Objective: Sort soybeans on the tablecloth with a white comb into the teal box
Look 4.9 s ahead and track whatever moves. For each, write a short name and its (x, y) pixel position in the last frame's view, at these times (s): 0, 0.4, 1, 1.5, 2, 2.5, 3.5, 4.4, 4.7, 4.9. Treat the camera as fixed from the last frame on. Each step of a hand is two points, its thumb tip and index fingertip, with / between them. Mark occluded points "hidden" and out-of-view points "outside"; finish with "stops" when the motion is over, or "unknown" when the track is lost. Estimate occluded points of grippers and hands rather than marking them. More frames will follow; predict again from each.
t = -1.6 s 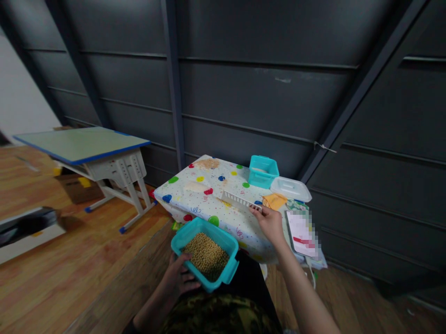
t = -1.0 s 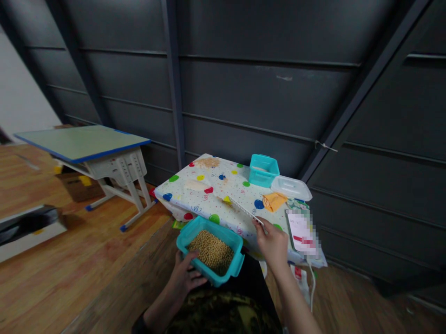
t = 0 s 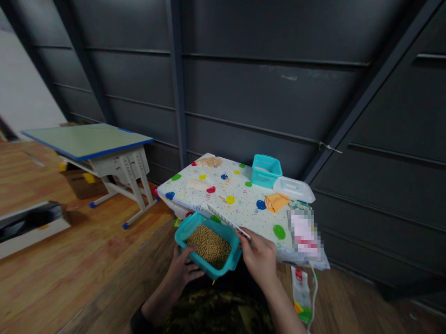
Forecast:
teal plastic box of soybeans: (208, 245) (208, 244) (207, 244) (206, 243) (206, 243) (202, 241) (201, 243) (199, 250) stops
white slotted plastic comb: (226, 220) (237, 209) (226, 218) (238, 200) (232, 197) (227, 205) (242, 179) (230, 168) (229, 174) (229, 175)
left hand: (196, 244)/(188, 243) (196, 243)/(188, 242) (194, 243)/(186, 242) (194, 243)/(186, 242) (192, 242)/(184, 241) (191, 241)/(183, 240) (190, 241)/(182, 240) (187, 248)/(179, 249) stops
right hand: (244, 231)/(236, 228) (250, 218)/(246, 217) (241, 230)/(233, 228) (246, 206)/(244, 214) (239, 202)/(238, 211) (237, 208)/(235, 214) (249, 182)/(249, 188) (236, 171)/(240, 177) stops

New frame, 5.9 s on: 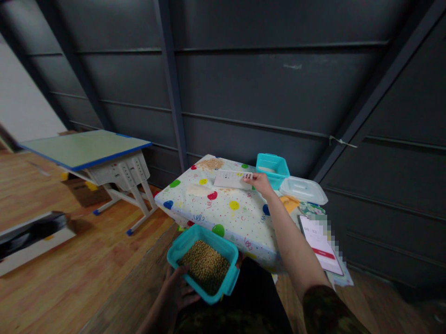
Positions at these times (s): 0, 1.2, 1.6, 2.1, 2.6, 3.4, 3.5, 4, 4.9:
white slotted plastic comb: (233, 179) (232, 181) (232, 184) (232, 183) (232, 184) (232, 186) (232, 186) (233, 189) (234, 191)
right hand: (240, 177)/(245, 182) (239, 180)/(244, 183) (240, 182)/(245, 184) (241, 182)/(244, 183) (240, 183)/(244, 185) (241, 185)/(244, 185) (241, 185)/(244, 186) (241, 188)/(243, 186) (242, 192)/(244, 188)

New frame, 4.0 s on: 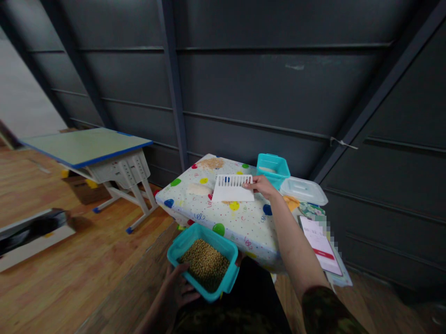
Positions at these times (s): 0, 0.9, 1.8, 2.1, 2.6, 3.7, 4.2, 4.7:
teal plastic box of soybeans: (203, 261) (204, 260) (206, 259) hidden hidden (211, 254) (210, 255) (208, 262)
white slotted plastic comb: (233, 188) (234, 191) (239, 197) (240, 201) (233, 213) (228, 225) (233, 219) (253, 209)
right hand: (242, 187)/(244, 186) (242, 191)/(244, 188) (248, 197)/(251, 197) (250, 203)/(252, 209) (246, 220)/(243, 225) (239, 235)/(240, 248) (245, 229)/(249, 244) (260, 214)/(260, 215)

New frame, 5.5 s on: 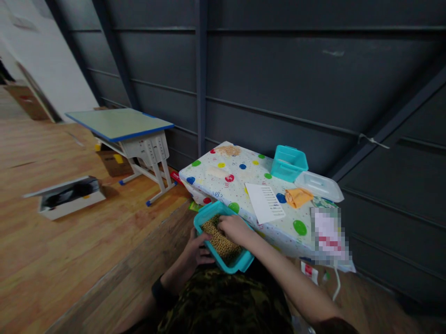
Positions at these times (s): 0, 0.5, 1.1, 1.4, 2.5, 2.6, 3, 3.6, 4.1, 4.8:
teal plastic box of soybeans: (223, 238) (224, 239) (224, 238) (225, 237) (213, 235) (212, 234) (217, 243) (222, 249) stops
white slotted plastic comb: (265, 202) (265, 202) (265, 202) (265, 202) (263, 202) (263, 203) (263, 202) (268, 164) (253, 164) (245, 167)
right hand: (222, 230)/(221, 235) (224, 232)/(224, 237) (230, 226)/(224, 228) (234, 229)/(229, 233) (272, 199)/(279, 198) (271, 201)/(283, 197) (264, 207)/(277, 200) (273, 159)/(274, 158) (259, 164)/(257, 163) (245, 161)/(245, 159)

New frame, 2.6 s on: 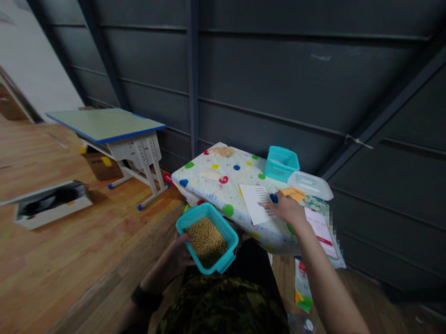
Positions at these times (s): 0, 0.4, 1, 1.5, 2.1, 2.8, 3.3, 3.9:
teal plastic box of soybeans: (207, 238) (212, 246) (217, 252) stops
white slotted plastic comb: (257, 203) (257, 203) (261, 165) (246, 165) (239, 168) (233, 175) (221, 171) (225, 166)
left hand: (194, 237)/(192, 231) (199, 241)/(194, 233) (201, 244)/(200, 245) (200, 244)/(198, 242) stops
right hand: (265, 201)/(277, 197) (258, 208)/(270, 200) (266, 160)/(267, 158) (252, 165)/(251, 164) (238, 162)/(239, 160) (234, 166)/(235, 164) (220, 165)/(220, 165) (229, 162)/(226, 164)

